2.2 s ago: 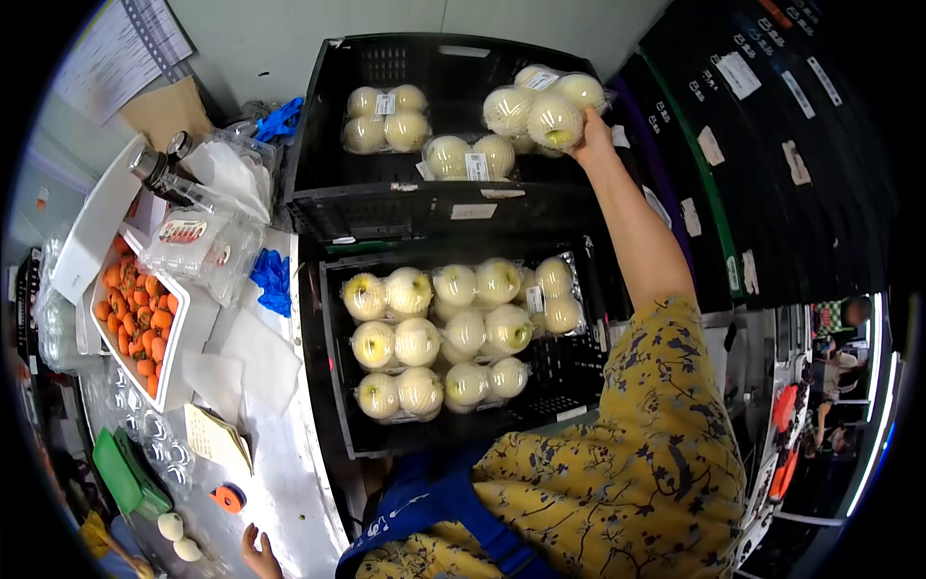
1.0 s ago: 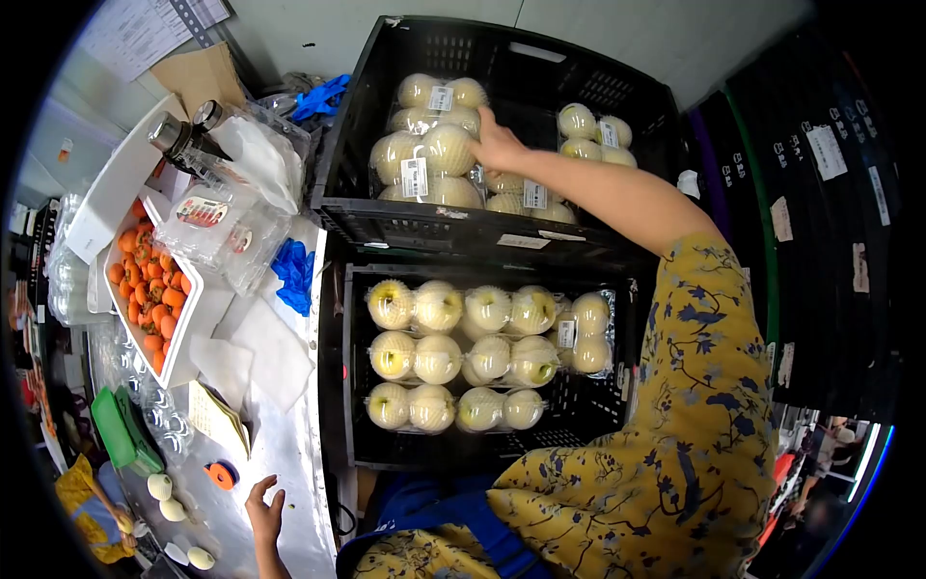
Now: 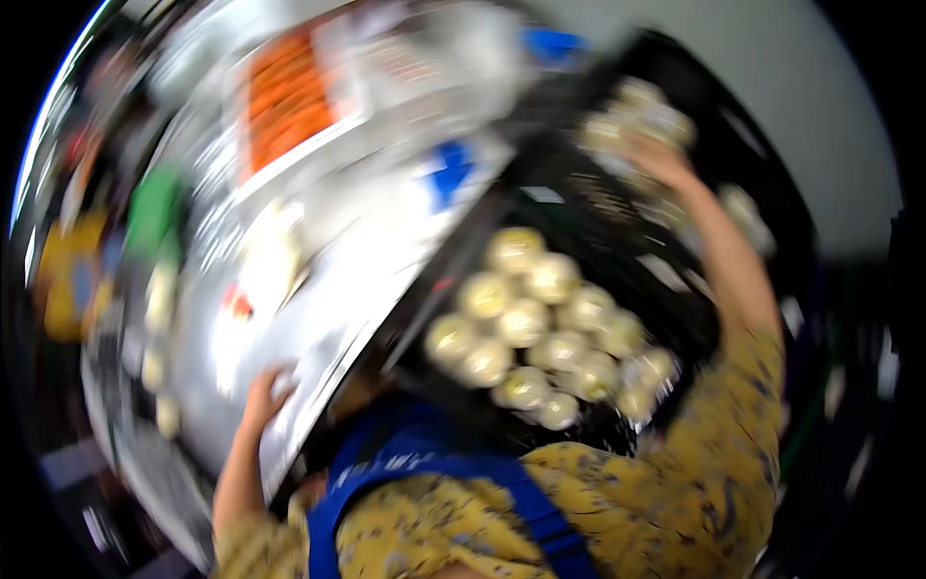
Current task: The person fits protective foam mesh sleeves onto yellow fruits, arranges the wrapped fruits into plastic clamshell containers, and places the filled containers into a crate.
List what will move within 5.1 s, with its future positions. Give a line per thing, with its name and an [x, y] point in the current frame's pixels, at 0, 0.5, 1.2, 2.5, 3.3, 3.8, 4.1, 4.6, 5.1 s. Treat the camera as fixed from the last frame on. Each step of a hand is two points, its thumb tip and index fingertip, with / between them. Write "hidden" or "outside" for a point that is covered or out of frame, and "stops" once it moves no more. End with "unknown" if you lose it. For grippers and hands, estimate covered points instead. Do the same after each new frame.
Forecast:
cream paper notepad with handwriting: [272, 258] [272, 258] [272, 258] [299, 257] [355, 300] [361, 382] [386, 439] [394, 375] hidden
left hand: [295, 389]/[291, 368] [269, 439]/[264, 424] [223, 469]/[219, 460] [224, 457]/[221, 446] [230, 449]/[227, 437] [265, 446]/[258, 428] [274, 445]/[265, 426] [271, 451]/[258, 429] [281, 454]/[269, 433]
right hand: [625, 156]/[632, 138] [604, 65]/[609, 40] [223, 282]/[217, 268] [312, 259]/[323, 239] [372, 304]/[383, 276] [379, 388]/[387, 362] [403, 442]/[404, 423] [403, 371]/[404, 364] [418, 369]/[423, 363]

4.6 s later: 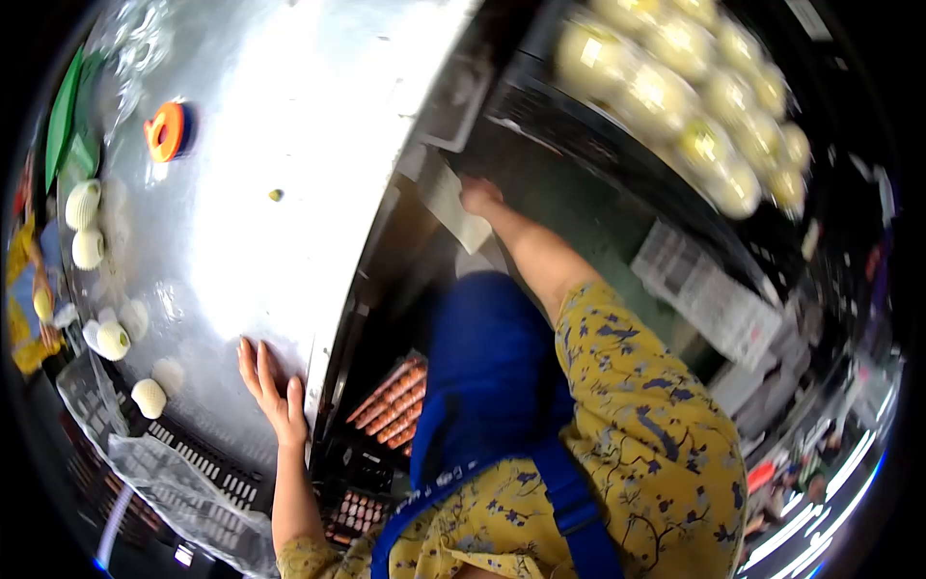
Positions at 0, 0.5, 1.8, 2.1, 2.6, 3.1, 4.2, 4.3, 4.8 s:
open clear plastic clamshell with white label: hidden hidden hidden [158, 242] [199, 295] [181, 309] stops
yellow apple: [148, 398] [148, 398] [148, 398] [148, 398] [148, 398] [151, 397] [155, 449] [158, 447] [184, 445]
white foam mesh sleeve: [149, 398] [149, 398] [149, 398] [149, 398] [149, 398] [153, 396] [142, 437] [144, 433] [158, 440]
left hand: [295, 377]/[261, 344] [313, 376]/[282, 346] [298, 383]/[266, 348] [182, 416]/[171, 384] [194, 398]/[176, 390] [147, 386]/[145, 402] [148, 465]/[148, 424] [157, 466]/[156, 416] [173, 476]/[177, 424]

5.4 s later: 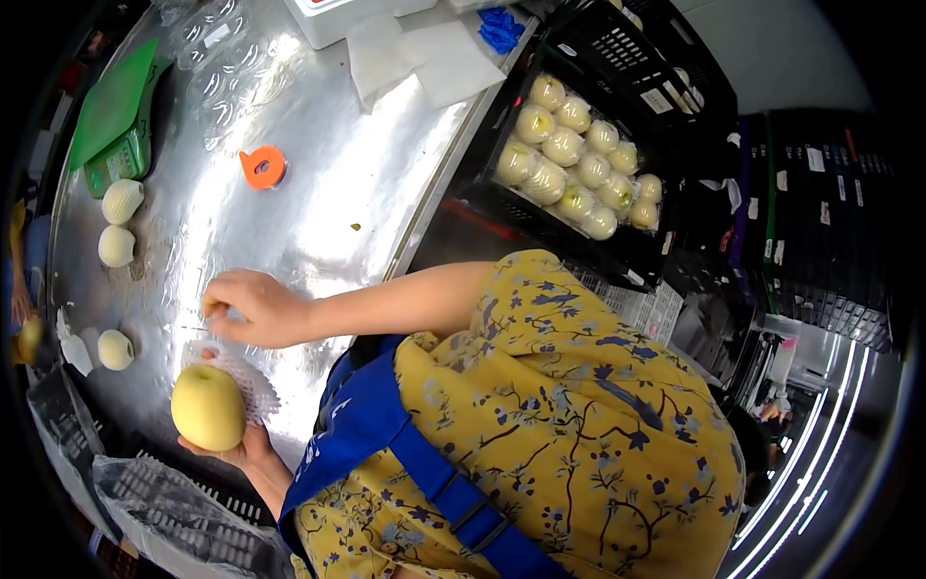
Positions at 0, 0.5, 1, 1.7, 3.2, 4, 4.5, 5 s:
yellow apple: [208, 407] [218, 361] [204, 387] [208, 367] [230, 409] [233, 397] [269, 403] [252, 400]
white foam mesh sleeve: [243, 385] [250, 376] [240, 375] [187, 384] [256, 386] [234, 389] [272, 397] [255, 395]
left hand: [180, 439]/[192, 372] [185, 396]/[205, 350] [178, 417]/[192, 354] [183, 402]/[196, 357] [202, 442]/[215, 375] [249, 387]/[221, 377] [266, 389]/[262, 370] [259, 394]/[245, 365]
right hand: [220, 340]/[213, 314] [244, 389]/[181, 333] [239, 390]/[182, 356] [233, 385]/[202, 335] [217, 357]/[222, 379] [262, 405]/[215, 361] [305, 418]/[233, 395] [288, 406]/[225, 391]

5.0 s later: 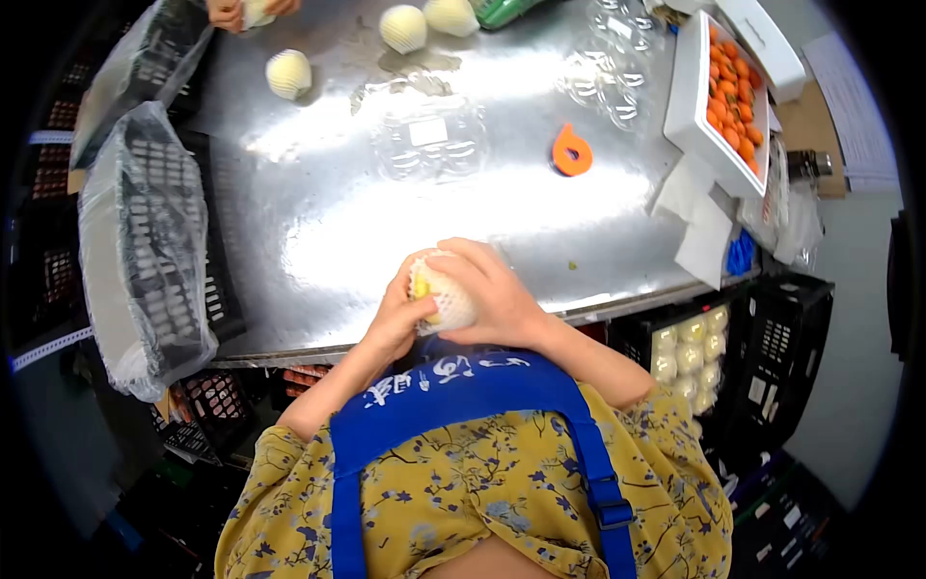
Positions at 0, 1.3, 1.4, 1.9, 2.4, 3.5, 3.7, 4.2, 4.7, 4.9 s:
open clear plastic clamshell with white label: [444, 210] [435, 212] [437, 210] [431, 203] [425, 198] [418, 201] stops
yellow apple: [440, 294] [417, 229] [408, 227] [403, 220] [390, 223] stops
white foam mesh sleeve: [447, 294] [422, 232] [412, 228] [403, 220] [392, 224] stops
yellow apple: [288, 74] [288, 74] [288, 74] [288, 74] hidden [320, 81] [380, 166] [385, 243] [438, 230] [457, 217]
white foam mesh sleeve: [288, 74] [288, 74] [288, 74] [288, 74] hidden [322, 88] [376, 160] [443, 212] [397, 259] [388, 225]
left hand: [444, 294]/[438, 253] [390, 261]/[367, 237] [396, 262]/[374, 237] [402, 278]/[388, 242] [384, 274]/[371, 237] [331, 105]/[291, 47] [389, 198]/[327, 125] [349, 260]/[380, 206] [375, 225]/[427, 212] [354, 219]/[401, 200]
right hand: [450, 329]/[434, 262] [409, 260]/[424, 201] [402, 256]/[418, 199] [399, 240]/[406, 191] [397, 250]/[384, 193] [392, 138]/[396, 117] [375, 167]/[394, 124] [449, 171]/[421, 178] [432, 280]/[446, 180] [453, 275]/[458, 173]

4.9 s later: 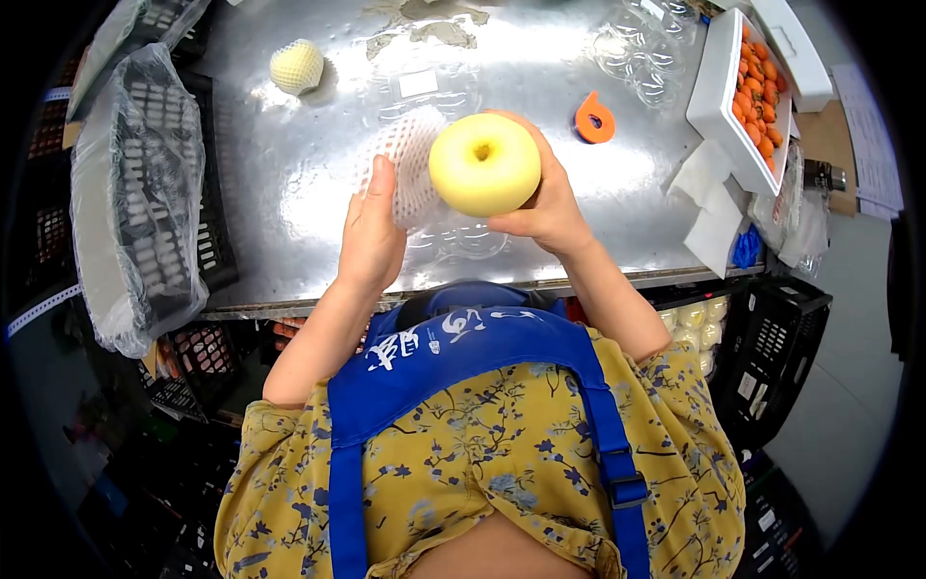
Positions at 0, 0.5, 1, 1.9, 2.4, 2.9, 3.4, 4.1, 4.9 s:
yellow apple: [485, 164] [421, 180] [441, 192] [436, 224] [434, 228] [458, 157] [440, 151] [432, 149] hidden
white foam mesh sleeve: [407, 166] [445, 221] [409, 150] [483, 199] [446, 232] [460, 158] [440, 151] [432, 149] hidden
yellow apple: [297, 67] [297, 67] [297, 67] [297, 67] [297, 67] [297, 67] [297, 67] [313, 77] [383, 203]
white foam mesh sleeve: [297, 67] [297, 67] [297, 67] [297, 67] [297, 67] [297, 67] [297, 67] [316, 80] [462, 170]
left hand: [374, 153]/[424, 141] [356, 149]/[427, 137] [370, 145]/[431, 141] [399, 215]/[445, 182] [439, 229]/[429, 188] [422, 206]/[426, 165] [421, 203]/[414, 159] [332, 94]/[298, 63] [315, 209]/[390, 155]
right hand: [479, 223]/[492, 117] [454, 219]/[469, 161] [485, 170]/[457, 167] [470, 178]/[462, 169] [456, 261]/[433, 198] [445, 175]/[479, 134] [432, 163]/[446, 119] [439, 126]/[437, 105] [482, 128]/[448, 132]

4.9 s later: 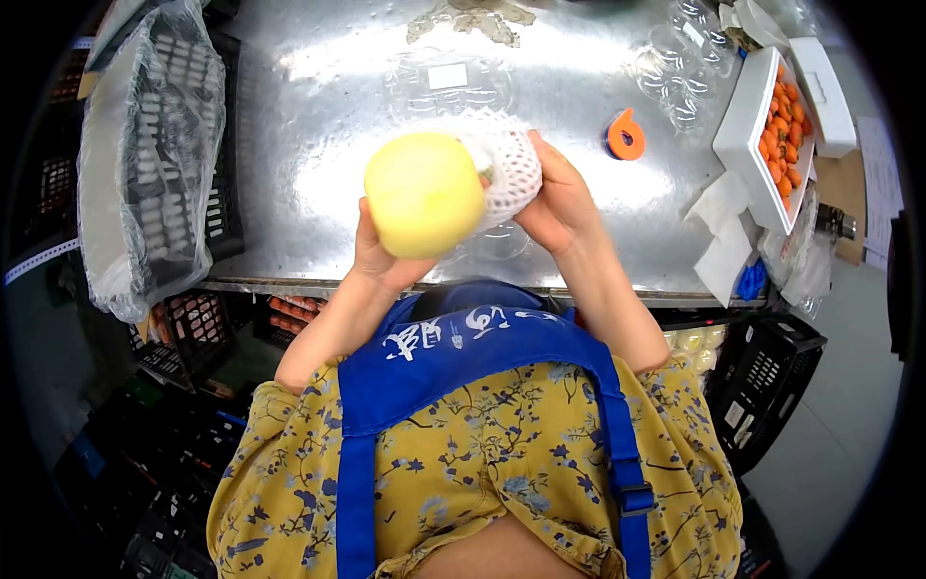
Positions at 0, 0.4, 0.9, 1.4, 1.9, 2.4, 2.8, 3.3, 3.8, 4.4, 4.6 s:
yellow apple: [424, 194] [487, 167] [481, 174] [473, 184] [454, 194] [459, 190] [476, 198] [484, 183] [491, 195] [442, 211] [450, 213]
white foam mesh sleeve: [505, 171] [434, 187] [422, 168] [423, 177] [498, 229] [484, 236] [431, 131] [430, 151] [443, 223] [491, 228] [506, 206]
left hand: [353, 191]/[434, 144] [430, 153]/[476, 148] [459, 187]/[475, 153] [451, 183]/[475, 158] [392, 153]/[480, 149] [409, 145]/[477, 150] [404, 156]/[460, 144] [480, 196]/[485, 141] [417, 156]/[483, 171] [367, 177]/[451, 168] [423, 192]/[446, 169]
right hand: [532, 132]/[496, 130] [483, 230]/[513, 118] [478, 223]/[496, 134] [473, 239]/[492, 143] [470, 246]/[495, 176] [471, 231]/[497, 173] [489, 262]/[518, 170] [522, 182]/[522, 160] [495, 245]/[498, 149] [492, 173]/[458, 173] [499, 176]/[498, 171]

